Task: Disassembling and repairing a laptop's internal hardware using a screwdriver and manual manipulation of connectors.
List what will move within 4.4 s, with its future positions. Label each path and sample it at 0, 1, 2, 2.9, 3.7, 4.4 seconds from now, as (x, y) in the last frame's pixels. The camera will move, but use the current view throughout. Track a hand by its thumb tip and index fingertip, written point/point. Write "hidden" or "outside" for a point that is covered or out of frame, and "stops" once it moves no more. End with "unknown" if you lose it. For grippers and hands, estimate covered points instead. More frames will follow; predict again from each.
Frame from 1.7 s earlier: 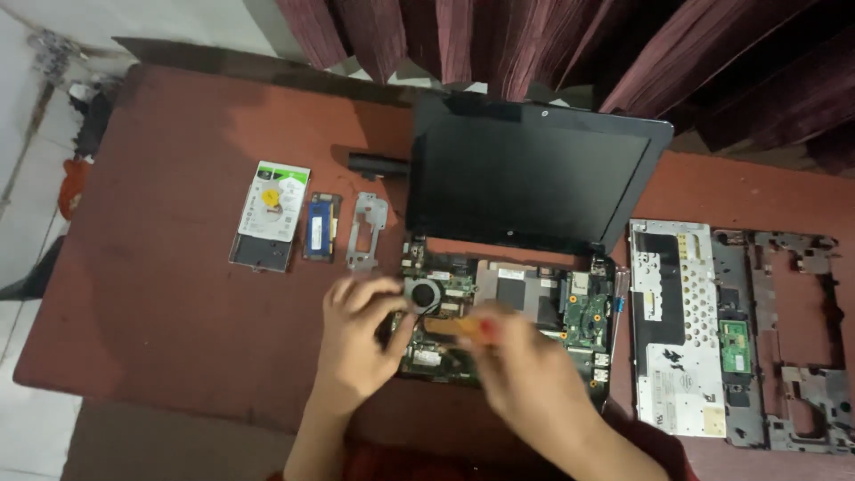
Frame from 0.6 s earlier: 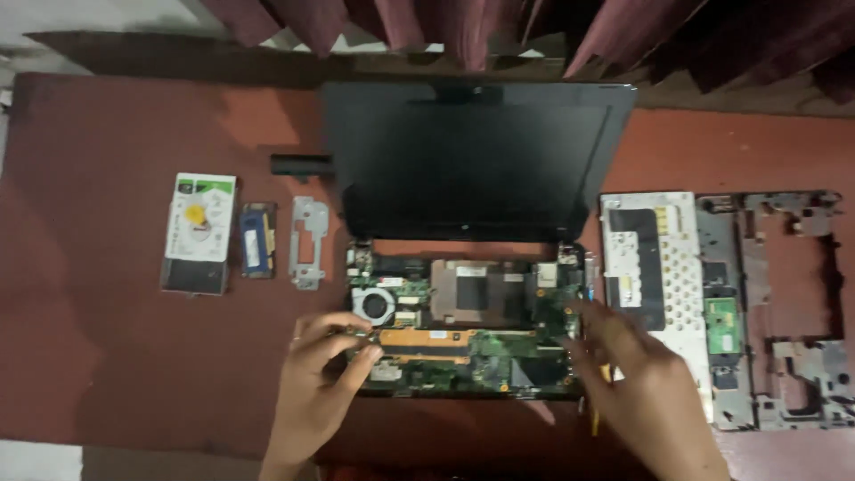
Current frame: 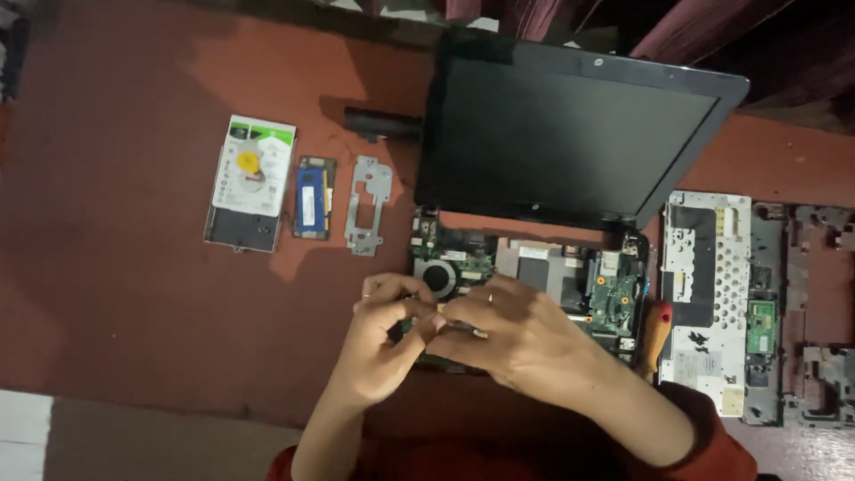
left hand: (441, 316)/(442, 327) (425, 327)/(426, 329) (406, 320)/(405, 329) stops
right hand: (466, 317)/(429, 337) (426, 343)/(419, 333) (457, 335)/(454, 338) (451, 329)/(453, 337) (474, 346)/(455, 331) (473, 337)/(457, 345)

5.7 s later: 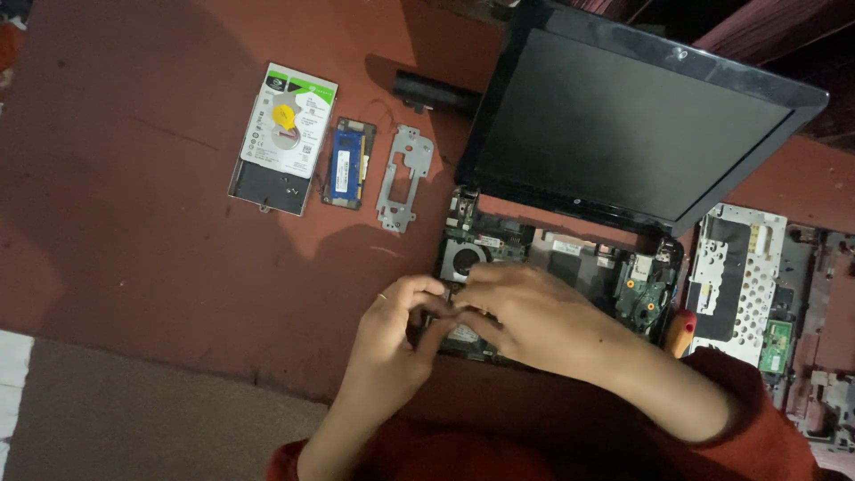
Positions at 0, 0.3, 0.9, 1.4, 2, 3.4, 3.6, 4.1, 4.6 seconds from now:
left hand: (452, 320)/(447, 295) (432, 310)/(437, 304) (438, 313)/(442, 304) (442, 317)/(443, 301) (444, 320)/(432, 309) (458, 316)/(455, 314) (457, 314)/(446, 319) (467, 316)/(452, 312) (468, 314)/(459, 319)
right hand: (461, 323)/(455, 316) (460, 320)/(463, 317) (464, 319)/(468, 321) (462, 317)/(472, 326) (466, 315)/(474, 322) (536, 343)/(530, 324) (547, 377)/(542, 360) (539, 364)/(541, 357) (543, 362)/(540, 357)

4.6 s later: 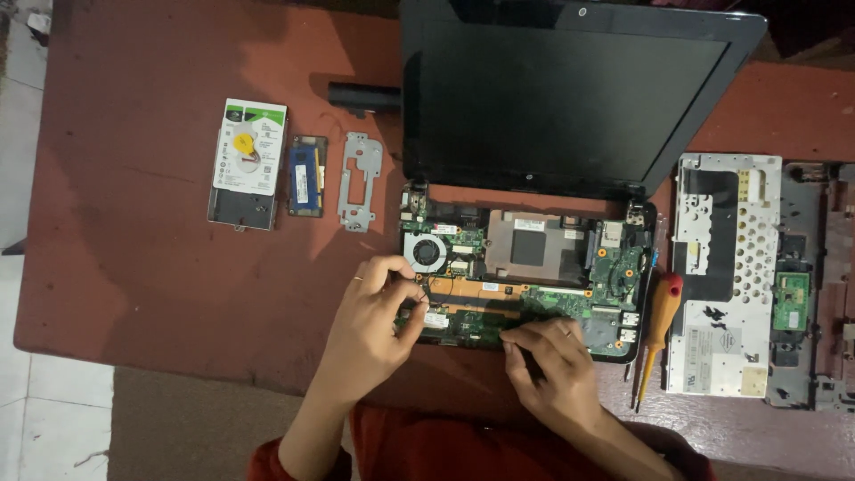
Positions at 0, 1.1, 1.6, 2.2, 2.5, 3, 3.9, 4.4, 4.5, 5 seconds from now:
left hand: (424, 303)/(416, 309) (423, 300)/(414, 301) (426, 302)/(413, 303) (395, 311)/(408, 301) (422, 299)/(410, 298) (434, 295)/(427, 285) (428, 297)/(418, 273) (426, 293)/(426, 276) (428, 292)/(423, 278) (436, 302)/(422, 278)
right hand: (508, 343)/(504, 338) (508, 339)/(504, 333) (504, 339)/(504, 333) (501, 341)/(498, 334) (480, 336)/(478, 310) (486, 313)/(475, 299) (482, 319)/(469, 304) (477, 316)/(467, 307) (480, 313)/(468, 306) (534, 355)/(540, 335)

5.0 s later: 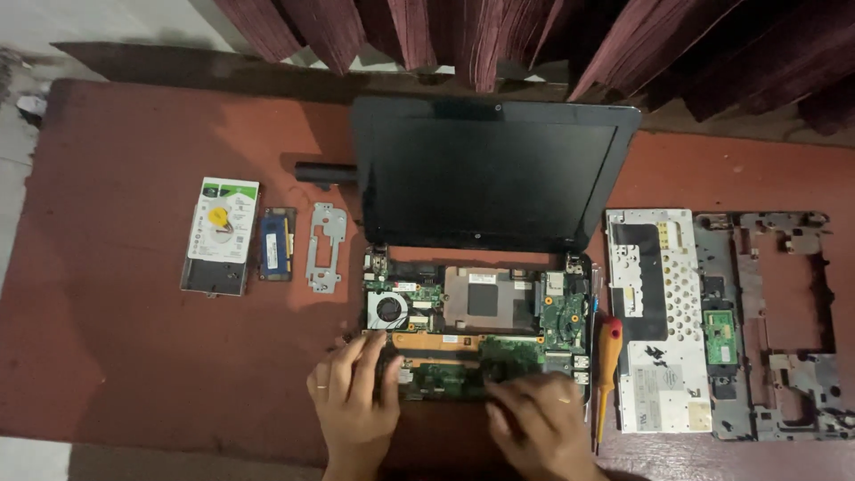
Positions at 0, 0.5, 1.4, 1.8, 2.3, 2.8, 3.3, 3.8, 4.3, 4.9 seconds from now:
orange screwdriver with red cap: (607, 367) (607, 367) (633, 361) (611, 344) (594, 408) (599, 452) (591, 456) (591, 397) (468, 302) (447, 326)
left hand: (397, 358)/(383, 335) (406, 370)/(421, 360) (329, 348)/(330, 332) (342, 330)/(346, 331) (370, 380)/(375, 388) (437, 430)/(446, 450) (448, 416)/(450, 427) (442, 379)/(411, 326) (418, 328)/(413, 293) (420, 327)/(408, 292)
right hand: (492, 403)/(495, 383) (521, 402)/(527, 390) (621, 359)/(636, 318) (603, 351)/(635, 285) (615, 393)/(619, 335) (701, 465)/(646, 435) (693, 480)/(645, 443) (554, 361)/(548, 391) (465, 321)/(487, 282) (429, 366)/(433, 336)

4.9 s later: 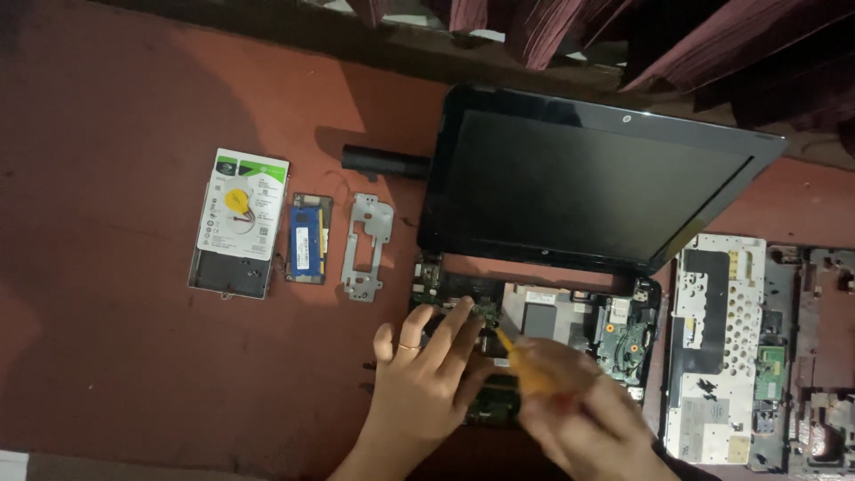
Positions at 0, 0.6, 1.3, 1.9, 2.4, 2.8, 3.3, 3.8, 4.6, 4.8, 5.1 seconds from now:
orange screwdriver with red cap: (529, 370) (535, 379) (550, 377) (558, 384) (543, 364) (574, 362) (527, 363) (530, 349) (523, 356) (535, 358) (651, 395)
left hand: (489, 361)/(476, 319) (492, 359)/(519, 313) (522, 357)/(557, 347) (547, 373)/(568, 363) (538, 351)/(559, 345) (554, 364)/(551, 346) (520, 348)/(535, 366) (357, 361)/(364, 343) (367, 354)/(371, 354) (366, 353)/(368, 358) (367, 374)/(369, 374)
right hand: (511, 418)/(522, 387) (559, 414)/(542, 368) (579, 426)/(540, 362) (569, 426)/(544, 379) (589, 418)/(542, 372) (549, 366)/(629, 375) (531, 387)/(526, 356) (505, 365)/(554, 346) (506, 371)/(523, 329) (509, 361)/(546, 334) (646, 371)/(711, 383)

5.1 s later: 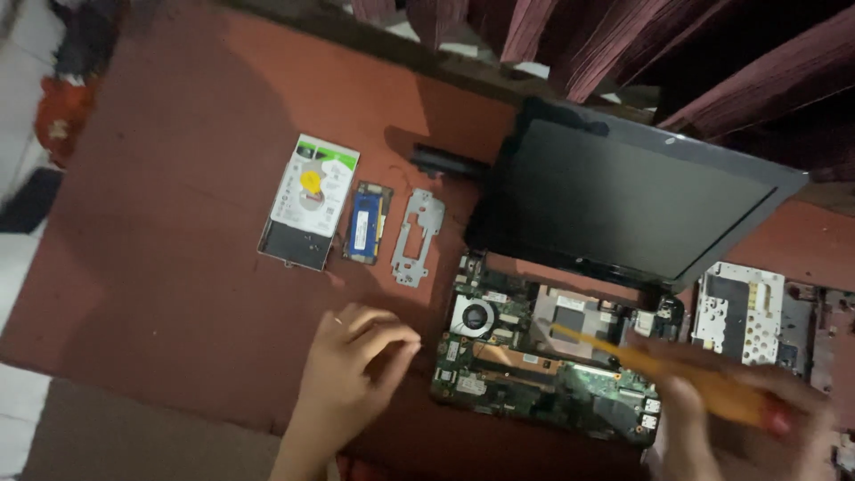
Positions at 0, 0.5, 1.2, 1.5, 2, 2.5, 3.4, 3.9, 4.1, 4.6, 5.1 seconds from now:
orange screwdriver with red cap: (675, 378) (617, 455) (609, 443) (700, 399) (606, 332) (598, 326) (557, 328) (546, 326) (559, 321) (563, 304) (568, 317)
left hand: (414, 342)/(414, 344) (515, 417)/(518, 410) (544, 408)/(555, 401) (514, 356)/(513, 296) (528, 360)/(503, 312) (526, 356)/(505, 308) (514, 347)/(504, 307) (517, 344)/(511, 300) (544, 345)/(545, 274) (534, 302)/(561, 288) (562, 334)/(583, 281)
right hand: (672, 356)/(730, 370) (710, 463)/(639, 441) (657, 430)/(616, 431) (730, 320)/(753, 301) (589, 331)/(645, 331) (579, 323)/(620, 322) (546, 338)/(549, 334) (546, 355)/(552, 307) (537, 334)/(588, 319) (591, 335)/(617, 286) (556, 335)/(591, 301)

